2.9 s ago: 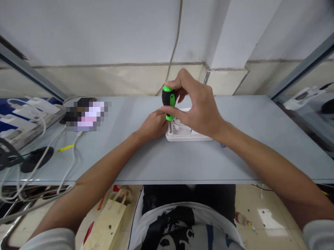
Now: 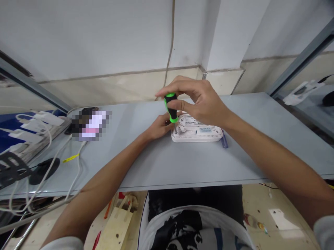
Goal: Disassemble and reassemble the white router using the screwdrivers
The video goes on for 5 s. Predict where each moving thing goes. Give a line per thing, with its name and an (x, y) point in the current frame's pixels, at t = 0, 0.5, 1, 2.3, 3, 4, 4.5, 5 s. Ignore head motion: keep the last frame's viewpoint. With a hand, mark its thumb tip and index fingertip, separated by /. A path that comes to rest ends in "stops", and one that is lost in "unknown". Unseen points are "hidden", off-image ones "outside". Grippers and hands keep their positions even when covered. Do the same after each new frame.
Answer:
right hand: (166, 107)/(155, 98) (169, 100)/(153, 95) (165, 109)/(158, 99) (171, 101)/(158, 94) (174, 99)/(162, 99) (193, 92)/(160, 92) (194, 91)/(166, 92) (192, 92)/(168, 93)

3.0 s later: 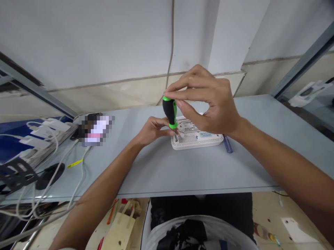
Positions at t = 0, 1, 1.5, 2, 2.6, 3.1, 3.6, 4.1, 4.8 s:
green and black screwdriver: (172, 119) (170, 119) (173, 116) (170, 118) (169, 118) (165, 115) (168, 112) (177, 101) (190, 79)
left hand: (177, 134)/(178, 131) (180, 136)/(178, 133) (181, 134)/(176, 131) (180, 135)/(175, 132) (183, 137)/(176, 134) (168, 118)/(171, 121) (170, 121)/(172, 122) (170, 121)/(175, 122) (182, 138)/(194, 125)
right hand: (174, 105)/(163, 106) (194, 97)/(161, 99) (194, 97)/(167, 99) (193, 97)/(168, 100) (168, 119)/(155, 101) (166, 123)/(158, 111) (170, 115)/(157, 93) (177, 102)/(168, 71) (187, 87)/(195, 48)

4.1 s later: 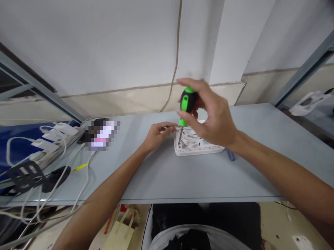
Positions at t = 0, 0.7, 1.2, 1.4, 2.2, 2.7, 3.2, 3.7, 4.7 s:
green and black screwdriver: (185, 115) (196, 98) (213, 83) (239, 82) (252, 128) (234, 137) stops
left hand: (174, 128)/(178, 129) (185, 144)/(197, 132) (183, 143)/(195, 129) (181, 141)/(193, 129) (178, 140)/(191, 129) (182, 141)/(193, 129) (194, 150)/(210, 139) (204, 165)/(220, 145) (188, 144)/(193, 136)
right hand: (183, 112)/(175, 86) (192, 99)/(199, 69) (209, 84)/(218, 39) (235, 73)/(239, 33) (237, 108)/(242, 109) (222, 123)/(223, 123) (206, 127)/(196, 135) (198, 141)/(187, 136) (195, 168)/(195, 169)

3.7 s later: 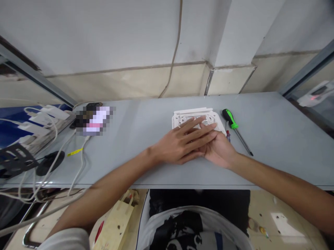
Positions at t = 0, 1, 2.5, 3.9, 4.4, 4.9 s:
white router: (198, 125) (200, 126) (188, 124) (187, 125) (182, 122) (184, 122)
small purple screwdriver: (228, 136) (228, 136) (228, 136) (228, 136) (225, 138) (217, 136)
small dark screw: hidden (192, 153) hidden (215, 108) stops
left hand: (202, 153)/(221, 133) (186, 132)/(192, 123) (166, 120)/(180, 113) (166, 121)/(181, 113) (165, 109)/(170, 106) (165, 109)/(170, 106)
right hand: (196, 128)/(185, 123) (191, 156)/(191, 158) (218, 108)/(209, 107) unknown

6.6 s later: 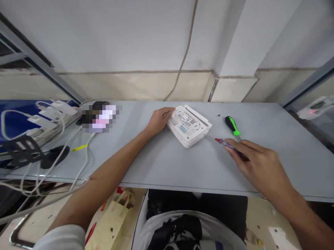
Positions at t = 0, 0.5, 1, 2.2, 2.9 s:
small purple screwdriver: (228, 146) (225, 147) (222, 141) (223, 146) (227, 146)
left hand: (172, 113)/(177, 112) (187, 157)/(181, 147) (184, 146)/(188, 131) (186, 146)/(187, 128) (187, 140)/(182, 134)
right hand: (228, 149)/(224, 142) (225, 148)/(221, 141) (226, 143)/(219, 138) (222, 147)/(219, 142) (226, 147)/(225, 142)

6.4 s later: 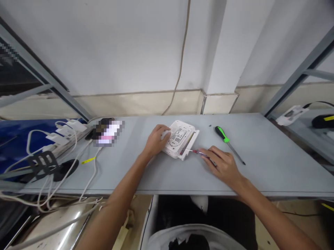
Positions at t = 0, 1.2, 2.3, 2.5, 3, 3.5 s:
small purple screwdriver: (204, 156) (194, 160) (199, 143) (201, 138) (199, 143) (190, 149)
left hand: (168, 132)/(170, 130) (171, 134)/(173, 130) (173, 134)/(174, 130) (173, 135)/(175, 131) (172, 125)/(176, 124) (172, 126)/(176, 124)
right hand: (204, 155)/(199, 150) (194, 162)/(196, 158) (202, 143)/(198, 142) (195, 139)/(196, 141) (206, 147)/(194, 141) (194, 156)/(191, 146)

